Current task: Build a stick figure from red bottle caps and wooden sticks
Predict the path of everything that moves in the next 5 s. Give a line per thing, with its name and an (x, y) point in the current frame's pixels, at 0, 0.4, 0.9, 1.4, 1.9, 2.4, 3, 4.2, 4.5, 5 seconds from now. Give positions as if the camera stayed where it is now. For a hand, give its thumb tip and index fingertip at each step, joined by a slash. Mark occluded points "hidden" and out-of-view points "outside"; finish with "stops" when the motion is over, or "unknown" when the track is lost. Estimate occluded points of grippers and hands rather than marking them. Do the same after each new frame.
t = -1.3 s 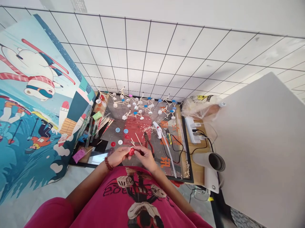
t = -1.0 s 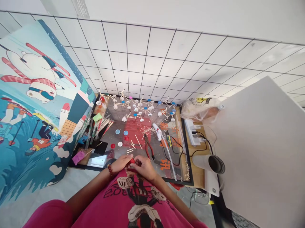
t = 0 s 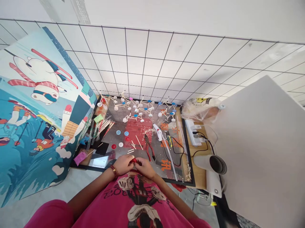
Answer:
red bottle cap: (134, 161) (134, 159) (134, 161) (138, 158) (139, 157) (138, 157) (134, 158) (136, 156) (137, 155) (135, 150)
red bottle cap: (113, 146) (113, 146) (113, 146) (113, 146) (111, 147) (108, 148) (119, 150) hidden hidden (126, 155)
left hand: (132, 164)/(134, 164) (135, 161)/(135, 163) (136, 161)/(136, 163) (126, 156)/(129, 153) (116, 148)/(119, 145) (108, 147)/(111, 141) (119, 148)/(121, 146) (127, 144)/(127, 143) (131, 143)/(129, 145) (133, 148)/(130, 150)
right hand: (134, 164)/(133, 166) (134, 162)/(134, 166) (132, 164)/(134, 166) (136, 160)/(138, 162) (136, 158)/(138, 160) (137, 158)/(139, 160) (134, 158)/(135, 160) (134, 157)/(134, 158) (135, 156)/(134, 154) (133, 152)/(134, 145)

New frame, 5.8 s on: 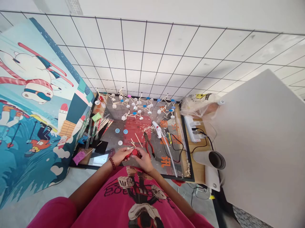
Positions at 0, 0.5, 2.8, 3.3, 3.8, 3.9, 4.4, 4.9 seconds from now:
red bottle cap: (135, 152) (133, 154) (130, 157) stops
red bottle cap: (128, 155) (127, 158) (115, 140) stops
bunch of short wooden sticks: (132, 144) (132, 144) (132, 144) (132, 144) (132, 144) (130, 149) (130, 152) (130, 154)
left hand: (133, 150)/(132, 154) (134, 153)/(132, 157) (135, 147)/(134, 144) unknown
right hand: (133, 156)/(133, 149) (133, 157)/(131, 151) (136, 151)/(135, 150) (135, 153)/(133, 150) (135, 153)/(133, 151) (135, 153)/(132, 149) (129, 156)/(130, 146) (129, 159)/(127, 150)

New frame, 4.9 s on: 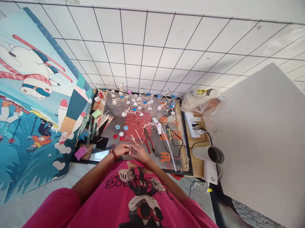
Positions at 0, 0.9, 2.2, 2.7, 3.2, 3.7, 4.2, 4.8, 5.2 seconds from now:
bunch of short wooden sticks: (131, 149) (127, 147) (126, 143) (129, 144) (131, 150) (137, 152) (135, 152) stops
left hand: (134, 150)/(131, 150) (129, 144)/(127, 145) (127, 140)/(127, 141) (131, 141)/(130, 143) (132, 147)/(131, 151) (128, 148)/(131, 146) (137, 149)/(135, 154) (137, 152)/(135, 154) (137, 152)/(135, 152)
right hand: (130, 154)/(128, 146) (134, 144)/(133, 141) (131, 141)/(130, 143) (129, 149)/(129, 140) (130, 154)/(129, 146) (135, 157)/(136, 149) (132, 156)/(133, 147) stops

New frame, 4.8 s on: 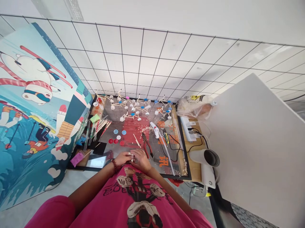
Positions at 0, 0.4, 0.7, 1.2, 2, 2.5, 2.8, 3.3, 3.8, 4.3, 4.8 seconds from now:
bunch of short wooden sticks: (132, 156) (131, 157) (131, 158) (133, 165) (135, 166) (134, 166) (134, 163) (132, 157) (132, 158) (133, 158) (135, 157)
left hand: (136, 157)/(134, 159) (135, 157)/(133, 158) (135, 159)/(133, 159) (137, 165)/(136, 166) (140, 167)/(138, 167) (137, 167)/(136, 167) (138, 164)/(136, 164) (136, 159)/(135, 157) (136, 158)/(134, 158) (138, 159)/(135, 159) (140, 159)/(137, 158)
right hand: (130, 162)/(129, 153) (130, 162)/(130, 152) (130, 163)/(130, 153) (132, 170)/(132, 160) (134, 172)/(133, 160) (132, 172)/(131, 162) (133, 171)/(133, 159) (131, 163)/(130, 151) (132, 165)/(131, 152) (134, 163)/(132, 154) (136, 163)/(134, 153)

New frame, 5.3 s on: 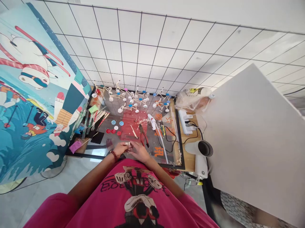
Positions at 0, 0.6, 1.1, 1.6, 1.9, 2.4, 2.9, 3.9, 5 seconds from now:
bunch of short wooden sticks: (128, 145) (121, 145) (121, 145) (121, 145) (120, 146) (119, 145) (119, 145) (126, 148) (127, 145)
handful of red bottle caps: hidden (208, 194) (199, 194) (190, 194) (182, 198) (126, 129) (119, 128) stops
left hand: (133, 146)/(131, 146) (125, 145)/(123, 145) (124, 145)/(123, 145) (123, 145)/(122, 146) (124, 145)/(122, 146) (123, 145)/(122, 146) (123, 144)/(122, 146) (130, 147)/(129, 149) (130, 144)/(127, 144)
right hand: (130, 154)/(129, 144) (175, 179)/(176, 185) (180, 182)/(177, 181) (188, 189)/(183, 188) (180, 183)/(182, 194) (127, 122)/(125, 126) (123, 128)/(123, 126) (128, 154)/(123, 142) (127, 149)/(127, 143)

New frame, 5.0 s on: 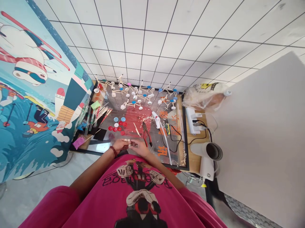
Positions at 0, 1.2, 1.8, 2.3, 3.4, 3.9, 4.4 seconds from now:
red bottle cap: (115, 129) (115, 129) (115, 129) (115, 129) (114, 130) (117, 126) (122, 128)
white hot glue gun: (156, 120) (156, 120) (156, 120) (156, 120) (157, 118) (150, 123) (138, 130)
left hand: (133, 142)/(129, 142) (131, 141)/(130, 142) (121, 136)/(122, 132) (125, 139)/(126, 135) (114, 133)/(113, 129) (117, 128)/(118, 127) (122, 129)/(123, 129)
right hand: (129, 148)/(129, 141) (133, 143)/(132, 142) (133, 144)/(132, 146) (134, 141)/(133, 143) (155, 120)/(157, 120) (149, 127)/(149, 126) (138, 135)/(137, 135)

